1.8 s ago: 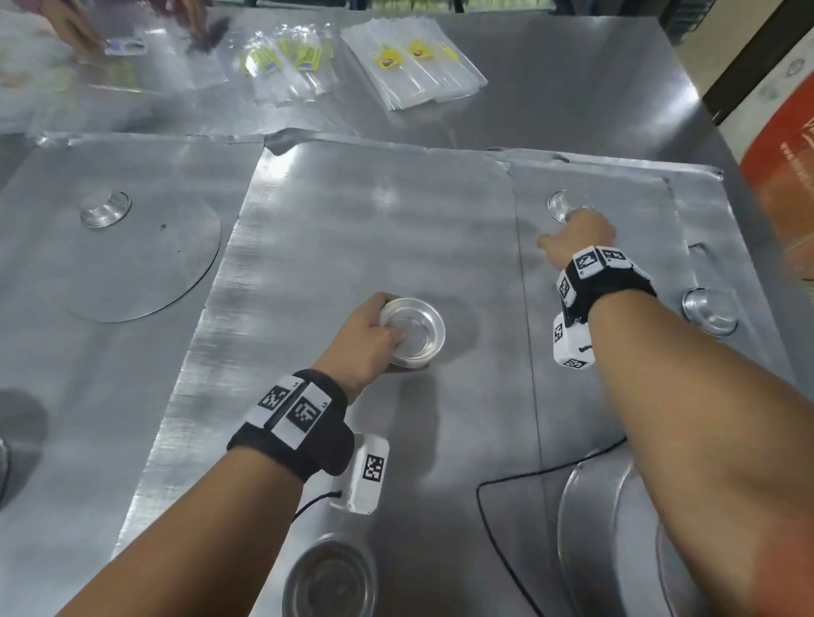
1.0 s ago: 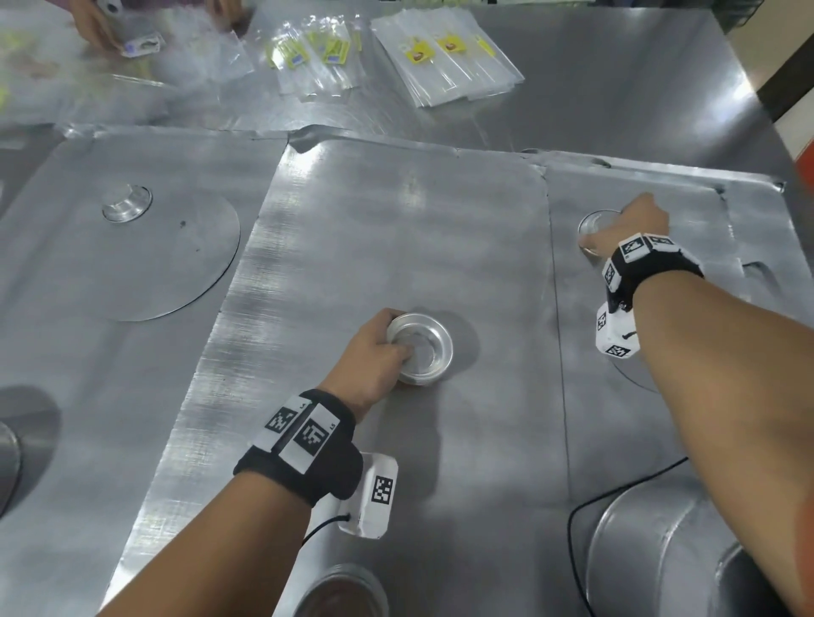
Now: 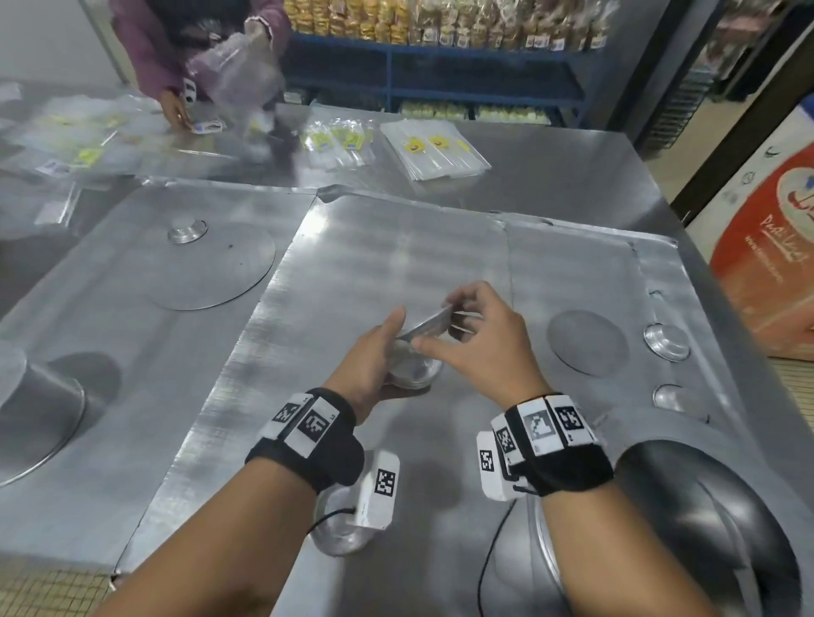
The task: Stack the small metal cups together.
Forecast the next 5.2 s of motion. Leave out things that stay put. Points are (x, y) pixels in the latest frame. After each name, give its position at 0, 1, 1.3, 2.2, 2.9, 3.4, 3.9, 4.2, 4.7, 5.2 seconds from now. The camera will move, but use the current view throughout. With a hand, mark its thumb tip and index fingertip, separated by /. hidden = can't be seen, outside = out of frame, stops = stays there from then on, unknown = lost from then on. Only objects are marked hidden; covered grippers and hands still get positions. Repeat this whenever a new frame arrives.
stack of small metal cups: (413, 368) (491, 350) (515, 353) (516, 355) (524, 373) (527, 366) (526, 353) (513, 345) (501, 348) (505, 353)
small metal cup: (679, 402) (679, 402) (679, 402) (677, 390) (555, 330) (528, 359) hidden hidden hidden hidden
small metal cup: (666, 341) (666, 341) (666, 341) (666, 341) (666, 341) (666, 341) (666, 341) (665, 337) (658, 331) (584, 281)
left hand: (407, 307)/(431, 334) (487, 357)/(491, 340) (516, 358)/(514, 344) (511, 358)/(517, 344) (530, 315)/(542, 339) (519, 368)/(527, 350) (524, 358)/(528, 342) (513, 350)/(514, 335) (501, 352)/(500, 339) (500, 349)/(507, 342)
right hand: (415, 345)/(447, 305) (574, 330)/(582, 303) (659, 375)/(670, 353) (663, 411)/(674, 375) (553, 361)/(571, 309) (546, 409)/(530, 329) (642, 348)/(645, 312) (659, 343)/(681, 327) (652, 348)/(679, 320) (574, 307)/(579, 258)

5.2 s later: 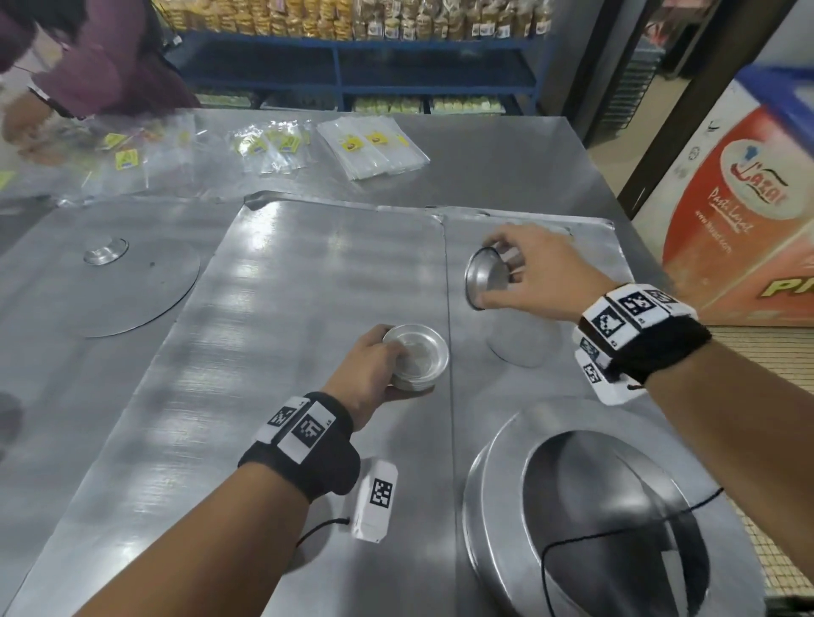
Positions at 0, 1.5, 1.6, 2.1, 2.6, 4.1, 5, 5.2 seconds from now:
stack of small metal cups: (416, 356) (117, 364) (88, 363) (31, 365) (42, 364) (143, 336) (186, 488) (189, 486)
stack of small metal cups: hidden (267, 527) (267, 527) (267, 527) (267, 527) (267, 527) (260, 536) (258, 543)
left hand: (410, 352)/(419, 345) (103, 372)/(117, 349) (75, 371)/(86, 349) (21, 369)/(21, 353) (28, 368)/(36, 354) (129, 353)/(148, 321) (172, 491)/(206, 458) (173, 492)/(204, 459)
right hand: (478, 303)/(482, 252) (153, 329)/(158, 307) (117, 311)/(127, 292) (97, 261)/(108, 242) (94, 269)/(104, 238) (120, 361)/(127, 284) (244, 542)/(262, 506) (244, 549)/(260, 507)

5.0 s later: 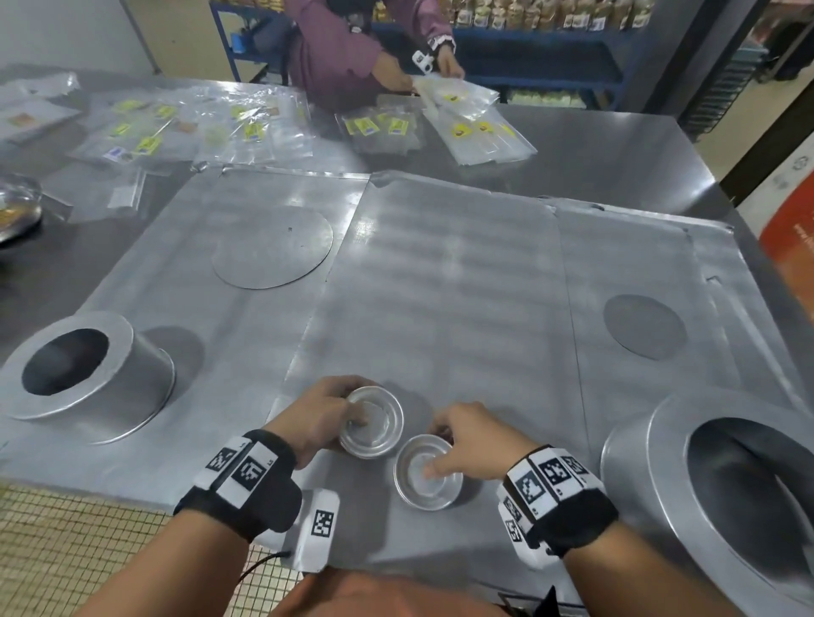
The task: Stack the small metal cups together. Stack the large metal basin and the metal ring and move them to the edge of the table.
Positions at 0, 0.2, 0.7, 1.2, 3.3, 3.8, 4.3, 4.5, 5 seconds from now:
stack of small metal cups: (371, 421) (372, 420) (397, 387) (421, 316) (449, 171) stops
stack of small metal cups: (427, 472) (428, 477) (460, 415) (485, 326) (480, 171) stops
large open-bottomed metal basin: (725, 496) (725, 496) (725, 496) (725, 496) (725, 496) (725, 496) (725, 496) (725, 496) (751, 528)
left hand: (361, 422)/(387, 398) (361, 424)/(383, 400) (391, 397)/(409, 370) (423, 320)/(425, 296) (438, 169)/(429, 169) (510, 137)/(500, 142) (693, 291)/(687, 280) (718, 388)/(699, 355) (698, 453)/(665, 419)
right hand: (426, 473)/(430, 447) (426, 478)/(432, 447) (472, 418)/(475, 395) (495, 328)/(506, 308) (483, 168)/(500, 172) (556, 135)/(572, 136) (765, 307)/(776, 297) outside outside

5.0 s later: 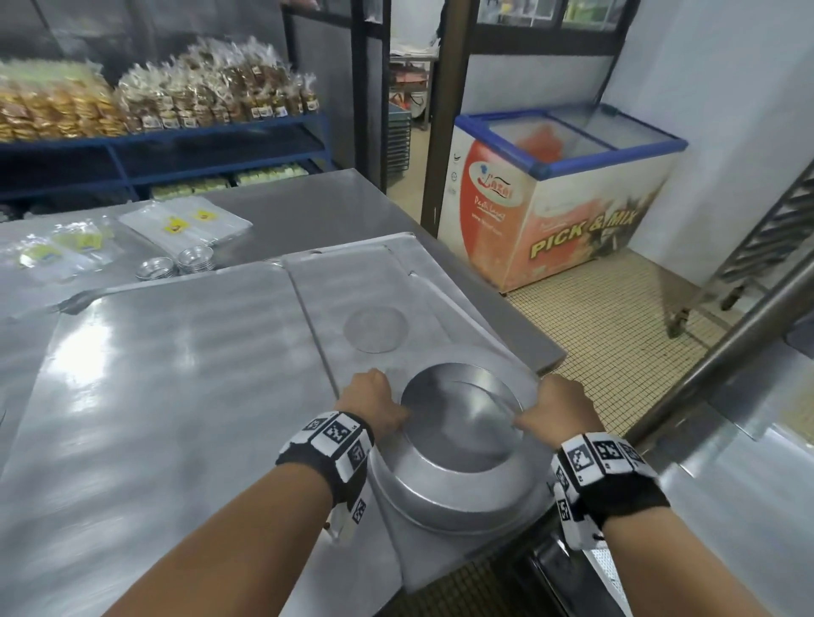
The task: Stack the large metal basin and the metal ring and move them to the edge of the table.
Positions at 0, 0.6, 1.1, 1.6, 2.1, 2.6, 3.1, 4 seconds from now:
large open-bottomed metal basin: (460, 439) (404, 335) (254, 300) (181, 406) (177, 486) (169, 523) (178, 513) (178, 513)
left hand: (405, 409)/(383, 396) (306, 272)/(299, 313) (58, 335)/(128, 321) outside outside outside outside outside
right hand: (512, 421)/(533, 411) (461, 338)/(494, 302) (304, 337)/(330, 270) (170, 340)/(183, 336) (204, 470)/(178, 438) (219, 474)/(202, 458) (86, 403)/(114, 389) outside

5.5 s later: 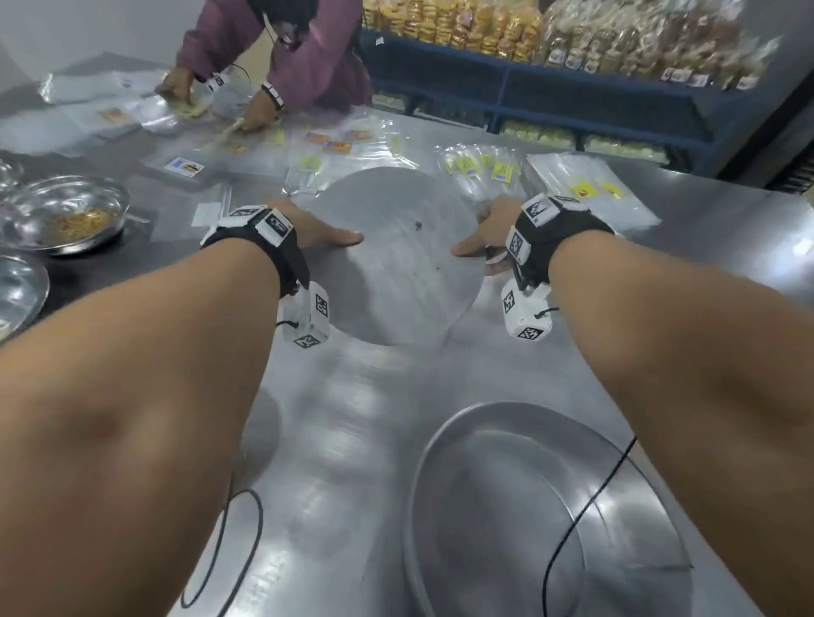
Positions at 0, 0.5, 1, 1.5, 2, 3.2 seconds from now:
large open-bottomed metal basin: (547, 522) (547, 522) (547, 522) (547, 522) (547, 522) (566, 434)
large flat metal disc: (396, 257) (552, 349) (577, 499) (556, 545) (542, 559) (573, 462)
left hand: (370, 235)/(311, 226) (508, 326)/(451, 255) (524, 431)/(479, 392) (498, 454)/(476, 455) (487, 456)/(500, 427) (475, 405)/(503, 390)
right hand: (451, 251)/(471, 230) (646, 333)/(667, 306) (677, 494)/(703, 465) (654, 495)/(655, 489) (650, 503)/(633, 473) (697, 530)/(689, 516)

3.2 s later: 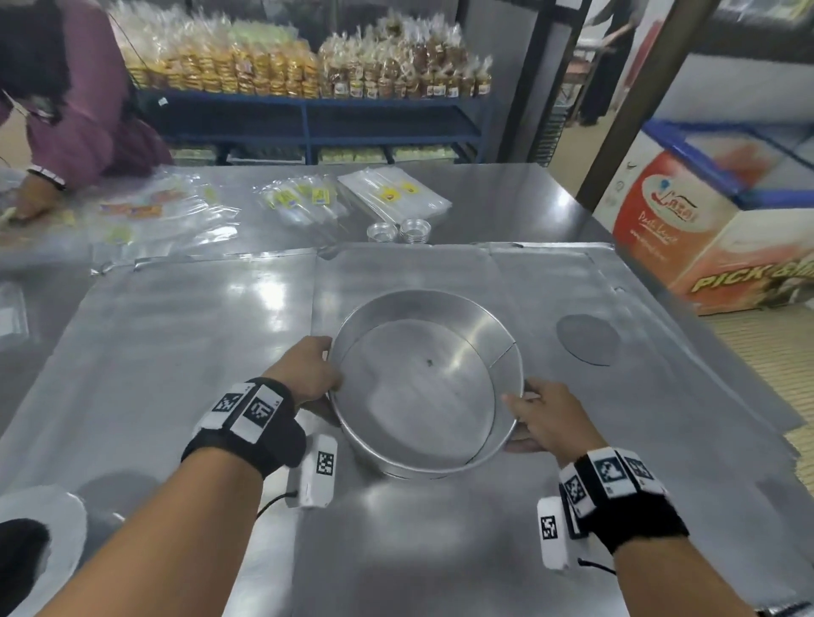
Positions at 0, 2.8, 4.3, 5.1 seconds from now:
large open-bottomed metal basin: (425, 382) (587, 202) hidden hidden
small metal ring pan: (36, 553) hidden outside (53, 524)
left hand: (335, 385)/(353, 365) (549, 218)/(540, 225) outside (22, 569)/outside
right hand: (503, 399)/(499, 393) (595, 227)/(599, 225) (76, 510)/(99, 483) (118, 501)/(142, 458)

